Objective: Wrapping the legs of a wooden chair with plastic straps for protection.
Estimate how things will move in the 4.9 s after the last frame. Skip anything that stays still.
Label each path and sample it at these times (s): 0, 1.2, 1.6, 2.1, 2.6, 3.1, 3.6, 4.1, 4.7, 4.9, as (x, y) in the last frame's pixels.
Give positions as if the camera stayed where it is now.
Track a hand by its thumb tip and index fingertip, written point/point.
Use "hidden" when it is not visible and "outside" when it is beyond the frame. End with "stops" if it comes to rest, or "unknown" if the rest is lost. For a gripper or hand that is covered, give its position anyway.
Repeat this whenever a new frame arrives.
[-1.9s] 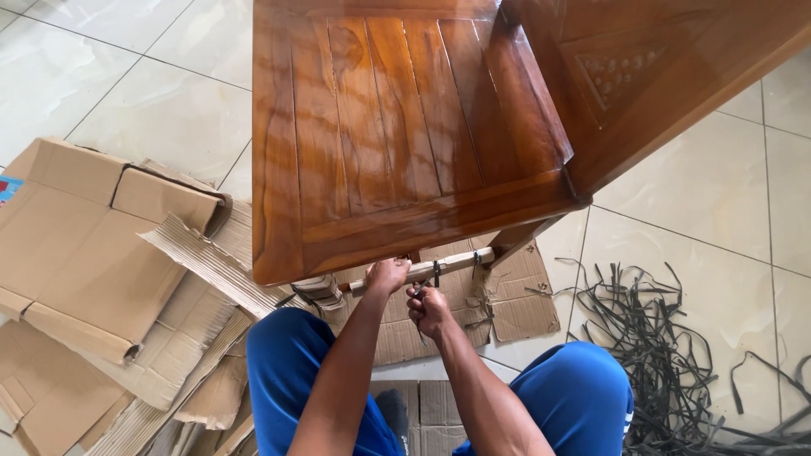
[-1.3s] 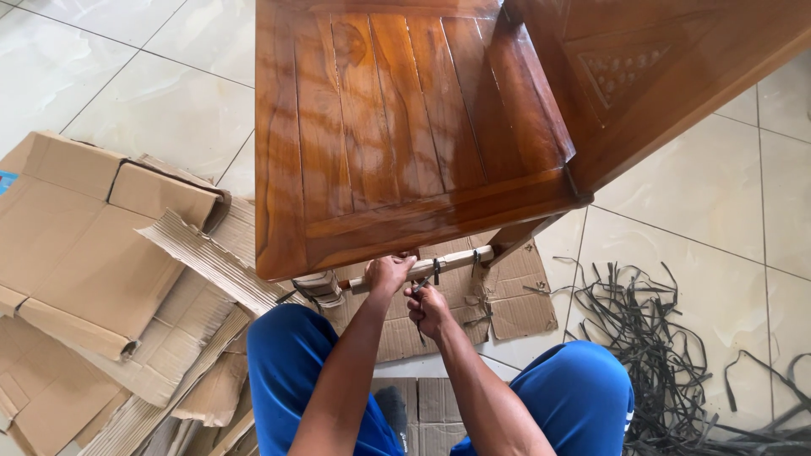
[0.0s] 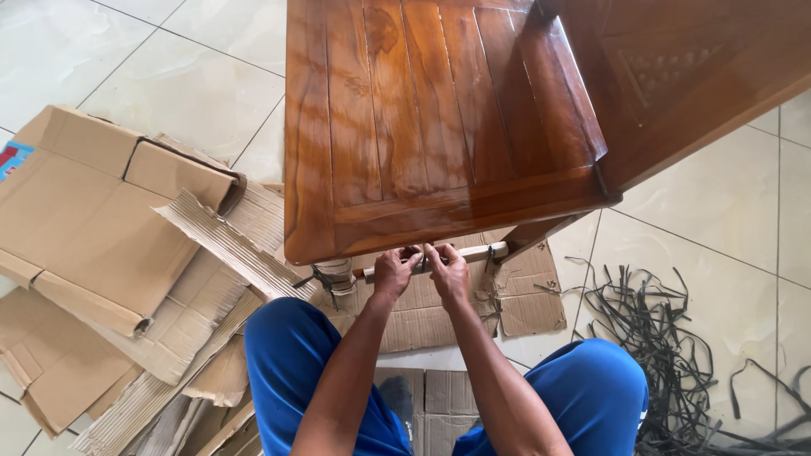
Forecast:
left hand: (419, 258)/(418, 253) (427, 269)/(432, 266) (423, 271)/(425, 266) (424, 269)/(429, 261) (428, 268)/(426, 263) (418, 257)/(418, 257) (412, 250)/(413, 253) (414, 249)/(417, 252) (424, 263)/(423, 261) (425, 263)/(426, 260)
right hand: (425, 246)/(426, 252) (431, 275)/(430, 278) (433, 268)/(439, 266) (427, 275)/(423, 271) (435, 266)/(430, 271) (431, 279)/(431, 277) (430, 288)/(431, 286) (429, 286)/(430, 285) (425, 272)/(424, 264) (423, 272)/(424, 266)

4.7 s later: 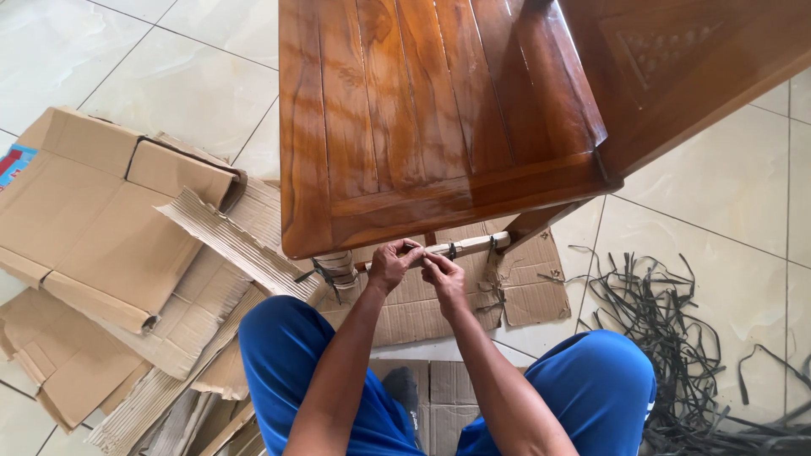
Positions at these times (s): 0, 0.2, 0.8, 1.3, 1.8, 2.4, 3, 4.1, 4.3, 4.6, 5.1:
short black plastic strap: hidden hidden hidden hidden hidden hidden hidden (486, 309) (486, 309) (486, 309) (511, 350)
left hand: (423, 251)/(422, 250) (424, 251)/(425, 249) (418, 258)/(424, 253) (419, 258)/(423, 255) (419, 257)/(421, 254) (420, 257)/(419, 255) (419, 258)/(422, 257) (416, 253)/(416, 251) (426, 255)/(421, 252) (430, 261)/(424, 241) (495, 360)/(502, 347)
right hand: (424, 260)/(423, 252) (422, 261)/(423, 254) (427, 260)/(425, 258) (427, 256)/(431, 254) (422, 261)/(422, 254) (424, 262)/(422, 258) (422, 263)/(422, 257) (422, 284)/(423, 281) (425, 302)/(426, 298) (444, 333)/(443, 329) (525, 348)/(523, 346)

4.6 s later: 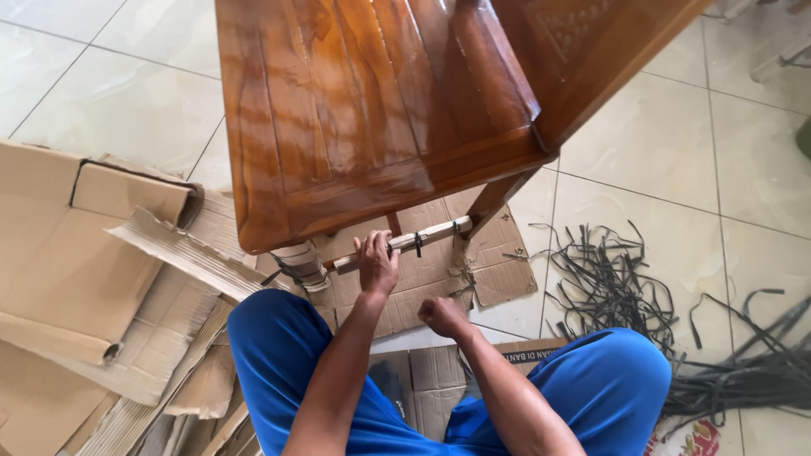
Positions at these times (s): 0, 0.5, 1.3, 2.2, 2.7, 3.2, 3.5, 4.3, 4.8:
black plastic strap: hidden hidden hidden (487, 277) (453, 282) (422, 289) (418, 296) (394, 287) (390, 284)
short black plastic strap: (461, 291) (488, 327) (496, 327) hidden hidden hidden (470, 304) stops
left hand: (399, 252)/(391, 233) (473, 338)/(478, 325) (482, 335)/(485, 331) (488, 276)/(488, 277) (431, 259)/(432, 259) (381, 264)/(380, 263) (380, 268)/(380, 253) (364, 273)/(370, 256) (359, 270)/(363, 262)
right hand: (422, 319)/(420, 316) (499, 322)/(498, 321) (587, 307)/(589, 298) (493, 292)/(490, 288) (459, 290)/(461, 291) (426, 292)/(428, 296) (421, 300)/(424, 302) (393, 288)/(395, 292) (386, 277)/(385, 280)

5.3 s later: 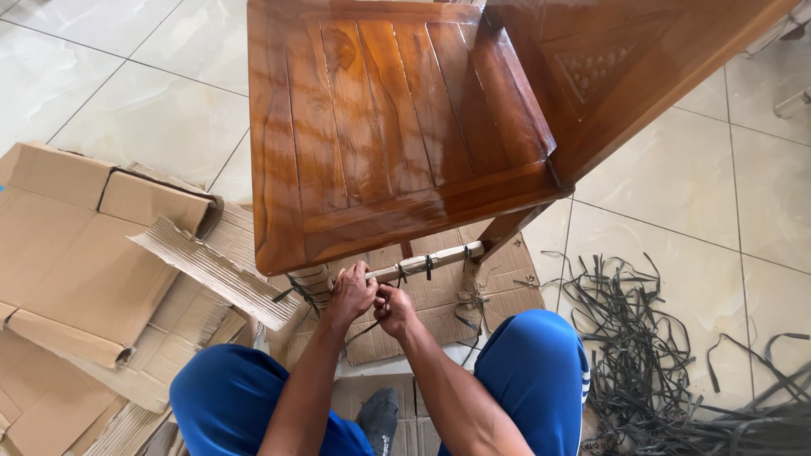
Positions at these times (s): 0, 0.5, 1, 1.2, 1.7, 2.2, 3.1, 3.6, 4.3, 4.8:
black plastic strap: (376, 310) (374, 305) (375, 313) (374, 315) (378, 313) (382, 297) (370, 267) (370, 267) (387, 285) (374, 265)
left hand: (371, 281)/(367, 273) (362, 289)/(367, 275) (374, 268)/(366, 282) (373, 264)/(372, 276) (372, 266)/(375, 269) (370, 265)/(368, 261) (366, 268)/(368, 266) (368, 265)/(365, 266) (371, 270)/(368, 270) (372, 274)/(371, 270)
right hand: (379, 286)/(380, 286) (380, 283)/(381, 284) (376, 282)/(384, 286) (375, 288)/(383, 289) (377, 294)/(384, 285) (382, 286)/(380, 280) (371, 273)/(372, 273) (374, 269)/(374, 271) (376, 253)/(374, 260) (396, 239)/(376, 247)

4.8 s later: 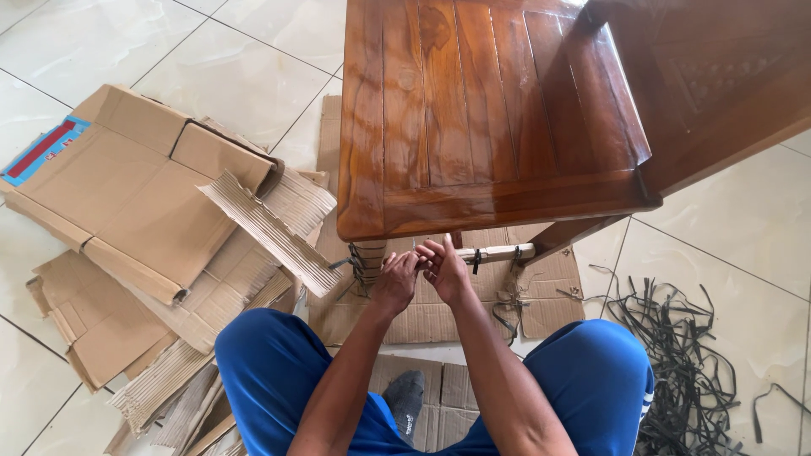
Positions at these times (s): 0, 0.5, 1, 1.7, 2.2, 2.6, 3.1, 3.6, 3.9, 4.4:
black plastic strap: (422, 260) (420, 253) (415, 258) (420, 266) (422, 264) (415, 272) (422, 269) (424, 264) (419, 270) (421, 279)
left hand: (420, 268)/(418, 264) (416, 262)/(417, 260) (415, 259)/(416, 257) (422, 259)/(423, 259) (420, 265)/(427, 261) (420, 268)/(428, 263) (421, 271)/(427, 268) (415, 274)/(420, 272) (417, 274)/(423, 272) (415, 288)/(423, 282)
right hand: (449, 238)/(427, 242) (437, 274)/(430, 273) (409, 281)/(413, 266) (420, 284)/(419, 286) (423, 289)/(417, 277) (419, 280)/(419, 278) (428, 274)/(428, 273) (424, 272)/(425, 273) (421, 278)/(420, 274) (425, 281)/(421, 281)

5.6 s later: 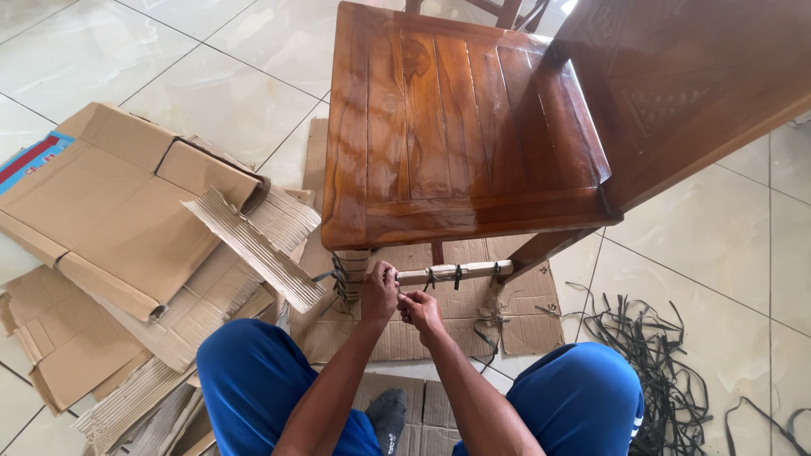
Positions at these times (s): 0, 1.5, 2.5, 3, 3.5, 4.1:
black plastic strap: (398, 291) (400, 279) stops
left hand: (392, 270)/(395, 275) (392, 281)/(407, 264) (397, 283)/(400, 278) stops
right hand: (399, 296)/(401, 297) (402, 282)/(400, 279) stops

